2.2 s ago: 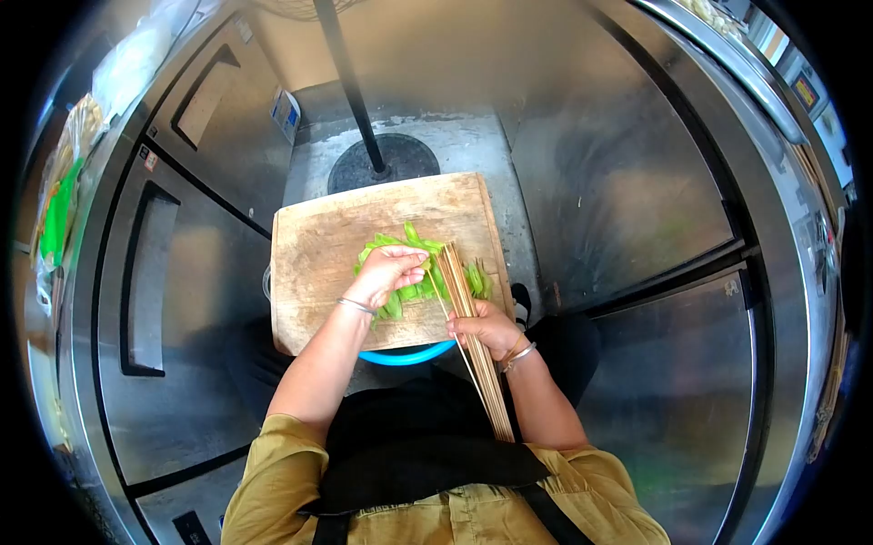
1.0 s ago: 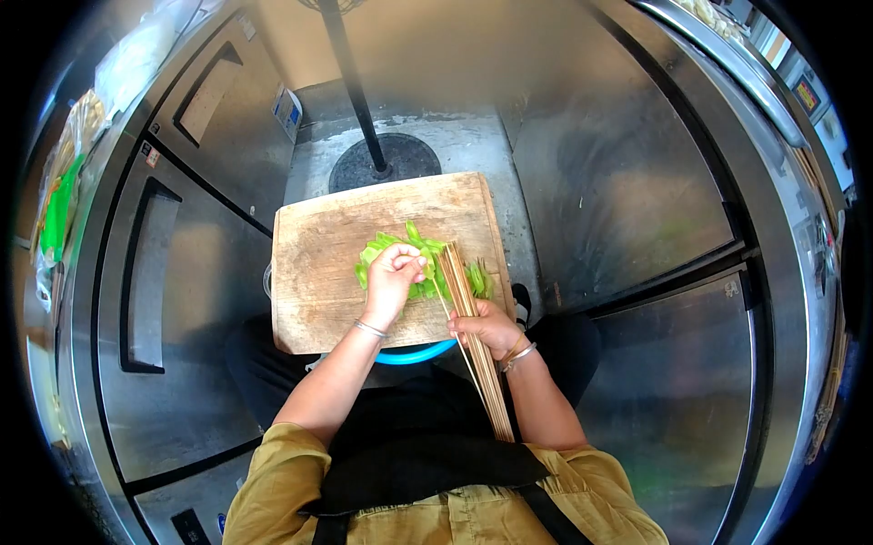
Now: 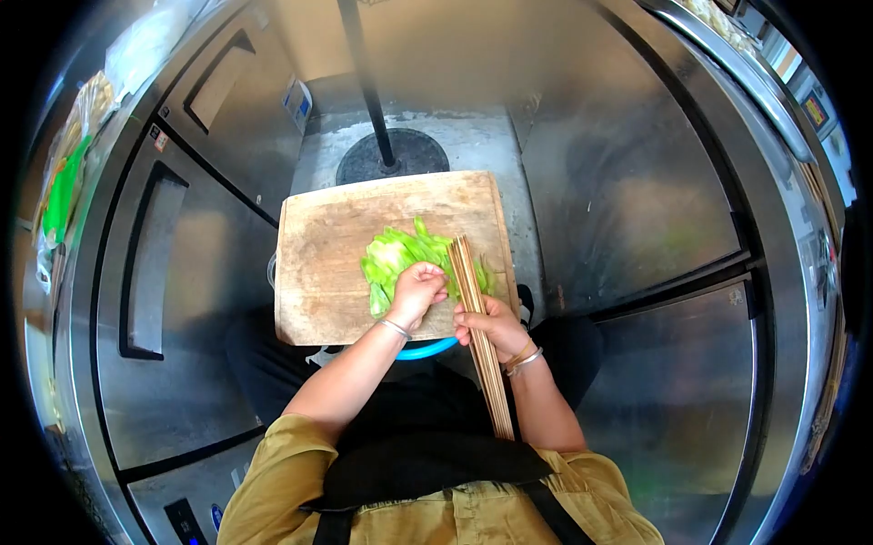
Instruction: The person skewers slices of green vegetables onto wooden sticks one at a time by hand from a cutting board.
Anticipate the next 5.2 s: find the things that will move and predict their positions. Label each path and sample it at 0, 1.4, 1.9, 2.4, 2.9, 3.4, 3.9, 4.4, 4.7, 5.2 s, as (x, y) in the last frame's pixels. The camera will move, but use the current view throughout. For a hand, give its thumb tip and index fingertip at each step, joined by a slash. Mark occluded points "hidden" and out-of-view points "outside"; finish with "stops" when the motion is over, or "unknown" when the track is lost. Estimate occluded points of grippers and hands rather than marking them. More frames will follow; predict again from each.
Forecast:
green vegetable slice: (375, 300) (375, 300) (374, 298) (374, 296) (373, 295) (381, 281) (396, 268) (418, 254) (419, 262) (432, 251)
left hand: (446, 276)/(442, 274) (450, 283)/(451, 289) (382, 301)/(366, 293) (375, 301)/(369, 296) (374, 296)/(368, 290) (374, 283)/(375, 275) (390, 276)/(393, 268) (412, 266)/(411, 258) (417, 265)/(415, 260) (426, 249)/(426, 249)

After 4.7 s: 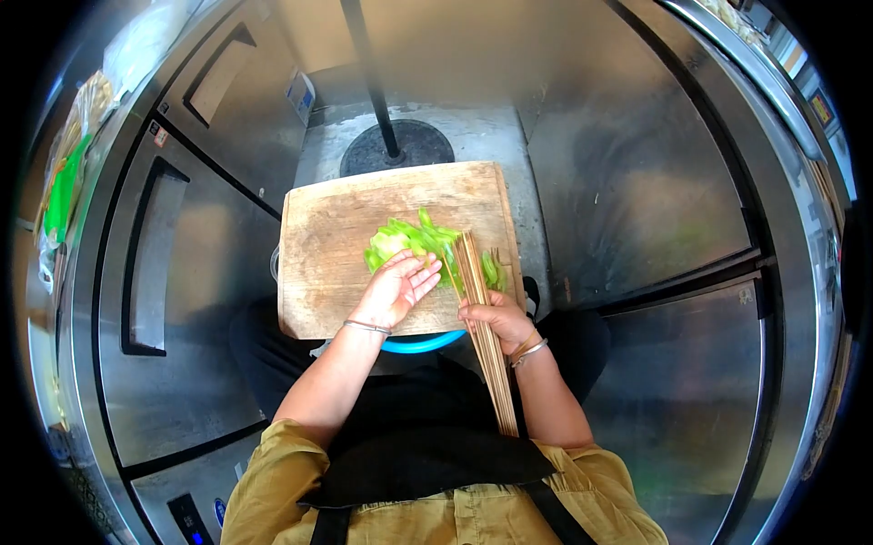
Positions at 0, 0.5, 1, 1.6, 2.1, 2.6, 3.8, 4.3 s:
green vegetable slice: (423, 255) (436, 243) (436, 246) (441, 252) (439, 252) (438, 252) (450, 272) (447, 277)
left hand: (420, 258)/(419, 252) (430, 242)/(430, 241) (434, 241)/(427, 227) (435, 245)/(440, 245) (428, 247)/(433, 241) (429, 241)/(433, 237) (446, 265)/(443, 261) (455, 301)/(457, 300)

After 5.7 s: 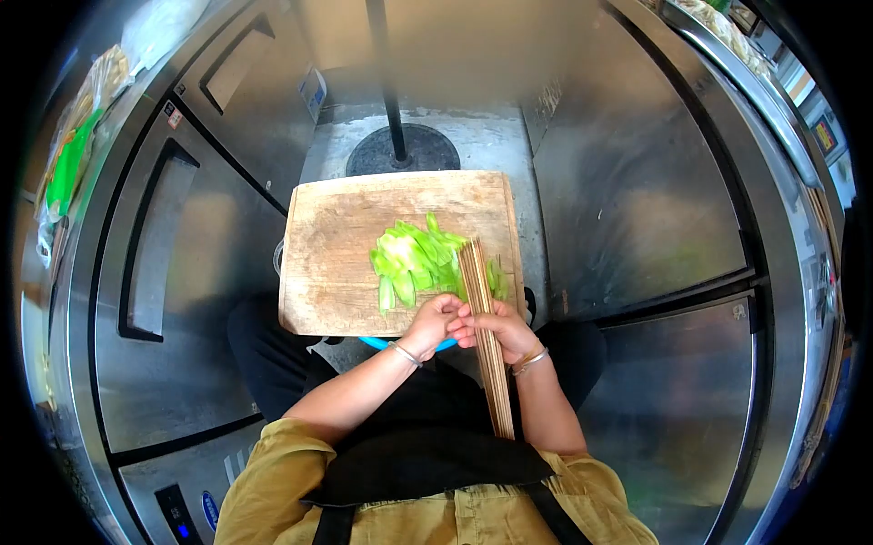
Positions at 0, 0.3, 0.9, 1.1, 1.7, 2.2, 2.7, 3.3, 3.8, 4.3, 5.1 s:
green vegetable slice: (386, 294) (386, 294) (386, 294) (386, 294) (386, 289) (386, 289) (385, 288) (414, 266) (434, 255) (439, 260) (437, 267)
left hand: (465, 310)/(464, 310) (460, 307)/(462, 311) (461, 286)/(460, 291) (453, 286)/(453, 290) (384, 296)/(373, 286) (382, 297)/(375, 294) (389, 298)/(377, 291) (407, 262)/(404, 257) (431, 249)/(427, 247) (432, 254)/(440, 252) (432, 259)/(440, 259)

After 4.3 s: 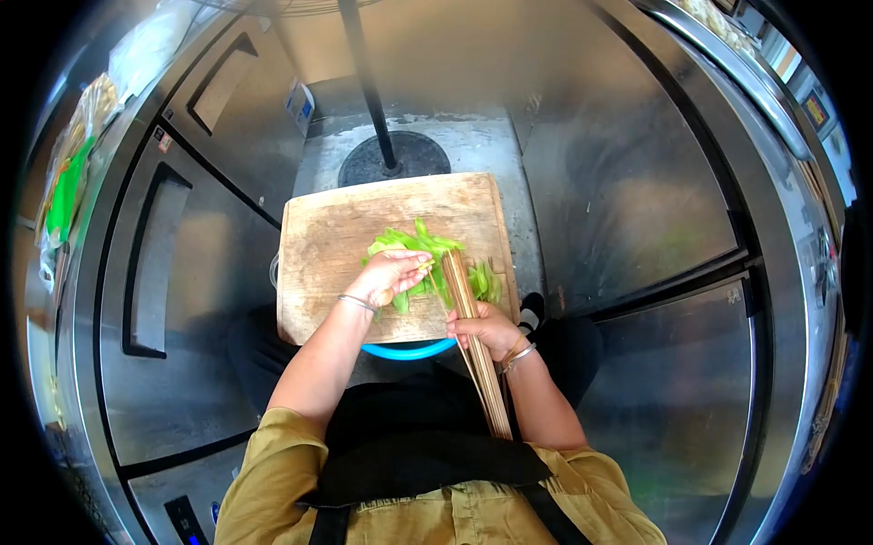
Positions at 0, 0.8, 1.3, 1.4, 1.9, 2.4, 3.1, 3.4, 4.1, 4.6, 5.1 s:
green vegetable slice: (426, 264) (424, 271) (425, 267) (426, 268) (430, 274) (435, 288) hidden hidden hidden hidden hidden
green vegetable slice: hidden hidden hidden hidden hidden hidden hidden hidden (374, 292) (371, 291) (391, 270)
left hand: (419, 258)/(428, 256) (420, 264)/(428, 263) (419, 257)/(423, 252) (421, 258)/(423, 254) (424, 265)/(422, 261) (432, 282)/(429, 279) (439, 283)/(437, 283) (437, 279)/(439, 284) (382, 287)/(376, 287) (376, 302)/(367, 303) (381, 271)/(391, 261)

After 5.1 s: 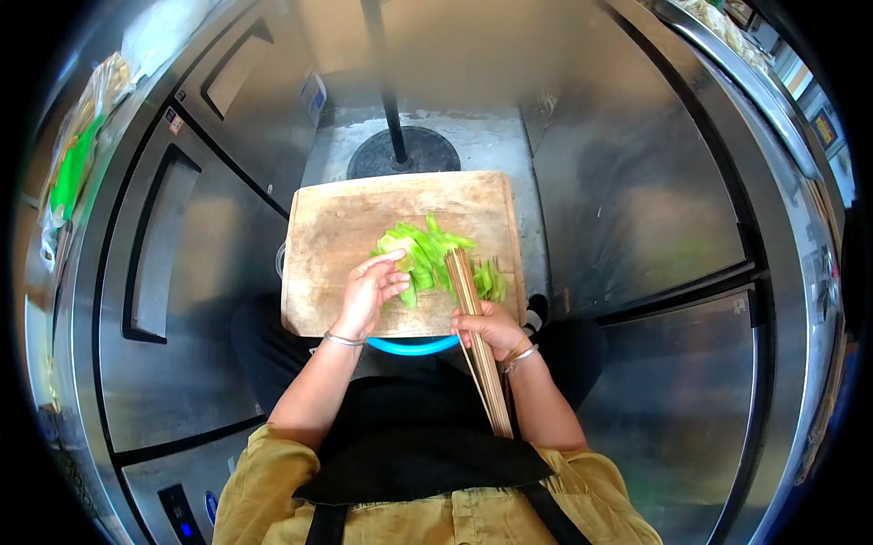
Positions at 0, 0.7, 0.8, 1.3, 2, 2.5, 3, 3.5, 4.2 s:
green vegetable slice: (402, 264) (427, 261) (428, 263) (437, 274) (431, 272) (435, 279) (443, 290) hidden hidden
left hand: (393, 265)/(403, 256) (425, 256)/(428, 253) (425, 256)/(428, 254) (426, 265)/(433, 265) (424, 260)/(428, 257) (432, 268)/(429, 264) (439, 288)/(434, 287) (454, 287)/(451, 286) (444, 276)/(448, 281)

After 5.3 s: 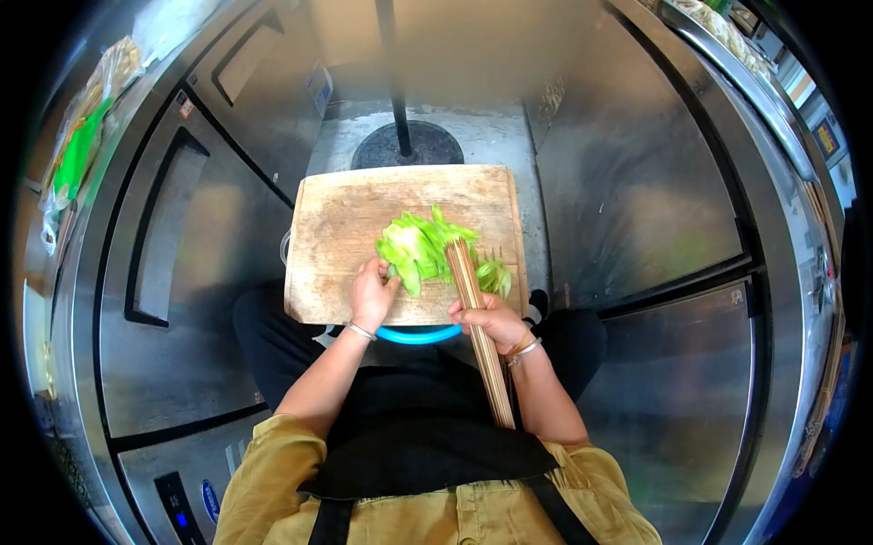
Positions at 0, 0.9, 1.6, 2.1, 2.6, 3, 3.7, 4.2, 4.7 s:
narrow green vegetable sliver: hidden hidden (375, 235) (376, 235) (358, 228) stops
left hand: (394, 279)/(386, 268) (469, 258)/(471, 254) (370, 247)/(367, 238) (375, 250)/(373, 236) (351, 239)/(350, 230) (454, 260)/(454, 262) (442, 264)/(443, 268) (428, 262)/(430, 263) (384, 251)/(378, 249)

